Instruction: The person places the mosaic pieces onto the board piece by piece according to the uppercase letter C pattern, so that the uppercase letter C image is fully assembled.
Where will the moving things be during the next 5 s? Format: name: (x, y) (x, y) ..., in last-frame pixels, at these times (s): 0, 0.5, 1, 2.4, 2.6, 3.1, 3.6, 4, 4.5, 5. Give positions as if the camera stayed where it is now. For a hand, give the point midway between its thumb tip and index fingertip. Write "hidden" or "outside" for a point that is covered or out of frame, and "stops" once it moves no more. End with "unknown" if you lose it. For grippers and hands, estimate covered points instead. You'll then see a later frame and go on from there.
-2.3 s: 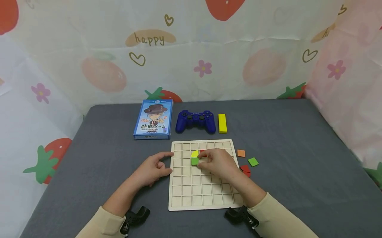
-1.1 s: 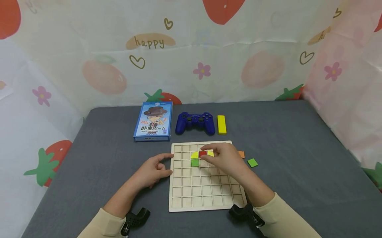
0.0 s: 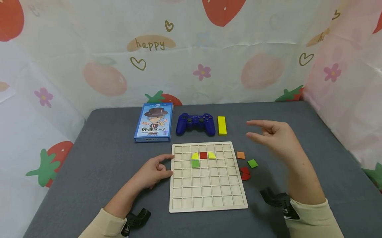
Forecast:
green square tile: (252, 163) (252, 163) (252, 163) (252, 162) (254, 159) (259, 148) (261, 135) (252, 130) (237, 134) (220, 144)
right hand: (240, 128) (256, 131) (256, 143) (248, 159) (249, 156) (254, 146) (255, 135) (248, 131) (233, 135) (218, 144)

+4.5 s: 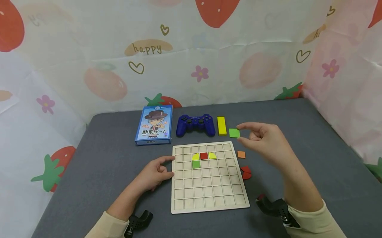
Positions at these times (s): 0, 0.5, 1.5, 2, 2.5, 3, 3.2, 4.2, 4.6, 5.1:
green square tile: (235, 133) (219, 144) (196, 173) stops
right hand: (232, 134) (217, 144) (195, 170) (196, 170) (196, 170) (200, 159) (205, 152) (244, 139) (244, 153) (242, 165)

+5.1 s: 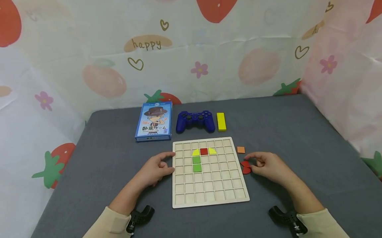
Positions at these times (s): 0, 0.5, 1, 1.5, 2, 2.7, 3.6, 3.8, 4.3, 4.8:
red quarter-circle tile: (245, 164) (246, 163) (248, 155) (245, 150) (226, 141) (204, 158) (198, 176) stops
right hand: (242, 160) (242, 161) (243, 154) (240, 148) (224, 143) (203, 157) (198, 173) (197, 174) (198, 173) (206, 158)

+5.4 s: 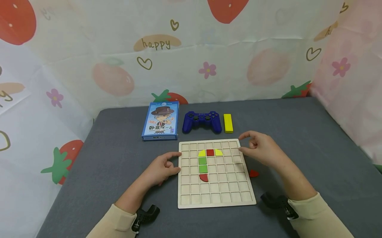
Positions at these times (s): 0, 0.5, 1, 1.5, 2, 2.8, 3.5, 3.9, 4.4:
orange square tile: (248, 152) (247, 152) (248, 151) (248, 142) (238, 143) (216, 162) (213, 175) stops
right hand: (233, 143) (240, 147) (244, 150) (243, 142) (235, 143) (215, 161) (211, 172) stops

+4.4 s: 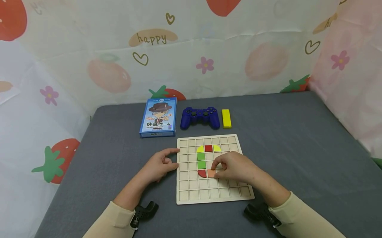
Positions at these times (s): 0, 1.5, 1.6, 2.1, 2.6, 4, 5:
red quarter-circle tile: (252, 169) (252, 169) (252, 169) (252, 169) (255, 161) (222, 162) hidden
right hand: (211, 170) (246, 157) (245, 160) (242, 165) (244, 159) (217, 161) unknown

